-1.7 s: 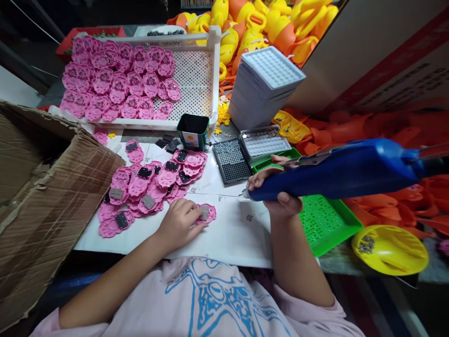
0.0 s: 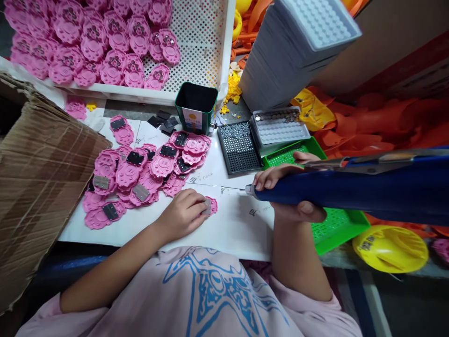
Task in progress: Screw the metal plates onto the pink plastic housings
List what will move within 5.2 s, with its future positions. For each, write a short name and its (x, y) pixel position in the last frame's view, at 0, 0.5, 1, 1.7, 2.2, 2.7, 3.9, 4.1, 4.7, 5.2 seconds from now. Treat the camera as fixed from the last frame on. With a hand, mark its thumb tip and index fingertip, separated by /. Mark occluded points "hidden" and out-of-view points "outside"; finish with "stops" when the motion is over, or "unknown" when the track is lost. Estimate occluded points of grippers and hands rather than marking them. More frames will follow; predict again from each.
blue electric screwdriver: (358, 187) (352, 186) (355, 189) (396, 77) (362, 84) (365, 81) (301, 210) (300, 210) (277, 223) (352, 95)
pink plastic housing: (205, 207) (206, 206) (205, 207) (220, 206) (219, 206) (218, 207) (218, 207) (218, 208) (218, 208) (217, 212)
grey metal plate: (206, 208) (206, 207) (206, 207) (218, 207) stops
left hand: (208, 212)/(210, 209) (207, 212)/(210, 211) (208, 211)/(209, 210) (217, 212)/(221, 212) (216, 212)/(220, 212) (216, 212)/(219, 213) (219, 213)/(217, 216) (218, 213)/(218, 216) (220, 214)/(218, 217) (210, 214)/(224, 209)
right hand: (303, 206)/(298, 164) (302, 206)/(298, 161) (300, 208)/(297, 162) (299, 112)/(304, 90) (285, 117)/(290, 96) (286, 112)/(284, 95) (273, 226)/(276, 176) (271, 226)/(273, 176) (243, 238)/(247, 188) (304, 111)/(304, 83)

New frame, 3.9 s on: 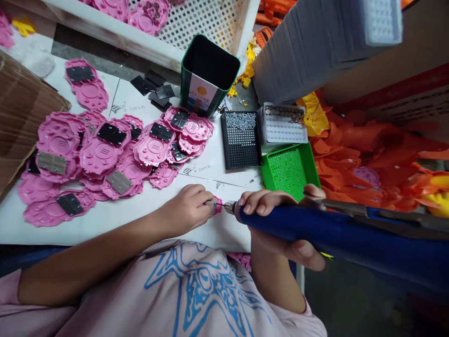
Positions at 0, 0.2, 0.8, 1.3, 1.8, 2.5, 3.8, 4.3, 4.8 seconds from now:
blue electric screwdriver: (347, 236) (346, 236) (334, 258) (434, 108) (402, 105) (403, 126) (323, 246) (313, 261) (347, 237)
pink plastic housing: (213, 205) (213, 205) (213, 206) (212, 211) (205, 218) stops
left hand: (214, 211)/(210, 213) (213, 211)/(210, 213) (215, 212)/(210, 213) (204, 212)/(219, 207) (207, 211)/(216, 209) (206, 214)/(211, 204) (209, 215)/(210, 205) stops
right hand: (302, 246)/(314, 190) (299, 245)/(309, 189) (270, 260)/(285, 202) (359, 114)/(369, 78) (328, 117)/(348, 74) (376, 125)/(367, 96) (293, 258)/(301, 201) (267, 275)/(285, 217) (319, 259)/(328, 190)

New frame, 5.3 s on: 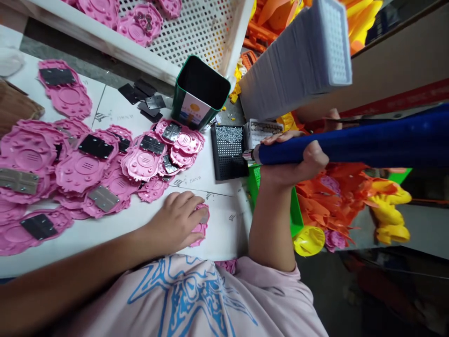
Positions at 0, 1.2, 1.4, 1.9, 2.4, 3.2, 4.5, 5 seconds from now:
blue electric screwdriver: (354, 144) (352, 200) (338, 251) (324, 261) (321, 265) (318, 284) (352, 149) (355, 155)
grey metal plate: hidden hidden (204, 210) (202, 212) (202, 211) (202, 212) hidden (200, 222)
left hand: (203, 234)/(206, 211) (196, 252)/(206, 212) (194, 244)/(206, 216) (195, 245)/(203, 221) (196, 245)/(204, 220) (198, 243)/(202, 222) (200, 235)/(210, 216) (197, 230)/(207, 214)
right hand: (310, 142)/(308, 118) (344, 203)/(342, 173) (324, 266)/(329, 215) (291, 266)/(299, 217) (287, 272)/(296, 221) (267, 285)/(285, 233) (308, 146)/(314, 120) (328, 151)/(335, 119)

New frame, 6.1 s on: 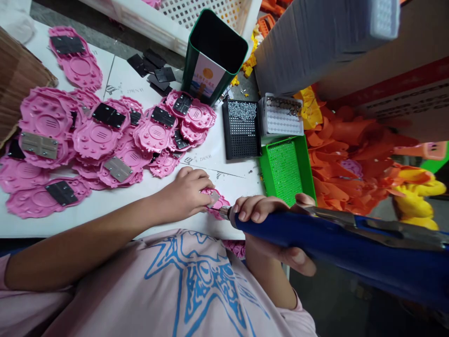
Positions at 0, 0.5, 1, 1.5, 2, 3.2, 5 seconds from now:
blue electric screwdriver: (344, 244) (337, 274) (392, 299) (446, 324) (374, 321) (345, 274) hidden
pink plastic housing: (215, 202) (216, 203) (215, 202) (214, 204) (179, 197) (180, 109) (186, 105)
grey metal plate: (213, 197) (211, 196) (212, 197) (209, 199) (164, 199) (169, 100) (174, 100)
left hand: (208, 208)/(209, 204) (210, 207)/(213, 201) (210, 207)/(210, 202) (209, 213)/(212, 203) (163, 213)/(169, 199) (175, 113)/(167, 76) outside
right hand: (296, 254)/(304, 200) (279, 274)/(297, 218) unknown

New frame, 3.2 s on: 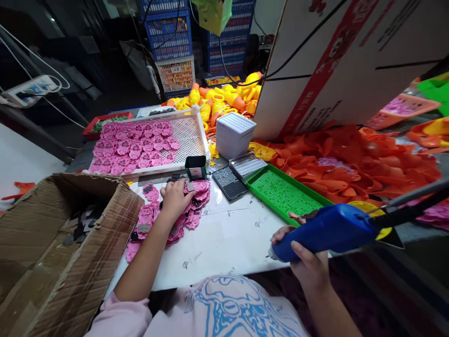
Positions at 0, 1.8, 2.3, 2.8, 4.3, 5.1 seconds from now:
blue electric screwdriver: (326, 233) hidden hidden hidden (332, 217) (343, 215)
left hand: (193, 191)/(187, 180) (167, 132)/(163, 130) (168, 135)/(164, 132) (176, 133)/(174, 130) (189, 195)/(191, 195) (178, 175)/(176, 172)

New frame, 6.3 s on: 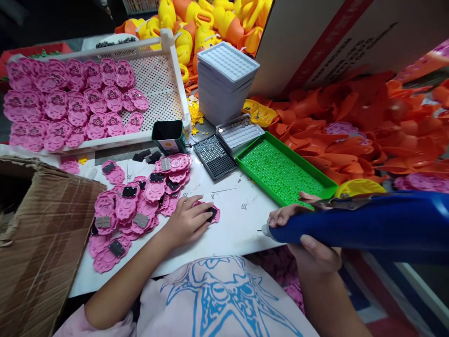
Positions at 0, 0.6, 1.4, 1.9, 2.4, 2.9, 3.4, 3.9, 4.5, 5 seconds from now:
blue electric screwdriver: (365, 225) (357, 223) (333, 218) (326, 216) (322, 214) (322, 213) (320, 212) (320, 212) (319, 210) (309, 93)
pink plastic housing: (208, 213) (209, 211) (208, 212) (209, 211) (209, 211) (209, 211) (210, 211) (210, 210) (210, 210) (218, 203)
black metal plate: (211, 213) (209, 211) (209, 211) (209, 210) (210, 210) (211, 211) (211, 210) (211, 209) (211, 209) (218, 202)
left hand: (207, 221)/(212, 216) (209, 218)/(211, 212) (209, 217)/(211, 215) (209, 217)/(211, 214) (210, 219)/(212, 215) (210, 218)/(212, 215) (210, 217)/(212, 215) (211, 217)/(212, 215) (211, 216)/(211, 215) (220, 210)/(219, 210)
right hand: (305, 235)/(299, 210) (297, 233)/(298, 198) (290, 231)/(282, 212) (285, 226)/(284, 209) (285, 226)/(283, 198) (284, 225)/(283, 206) (283, 225)/(278, 199) (282, 223)/(280, 202) (282, 222)/(279, 198) (252, 126)/(255, 127)

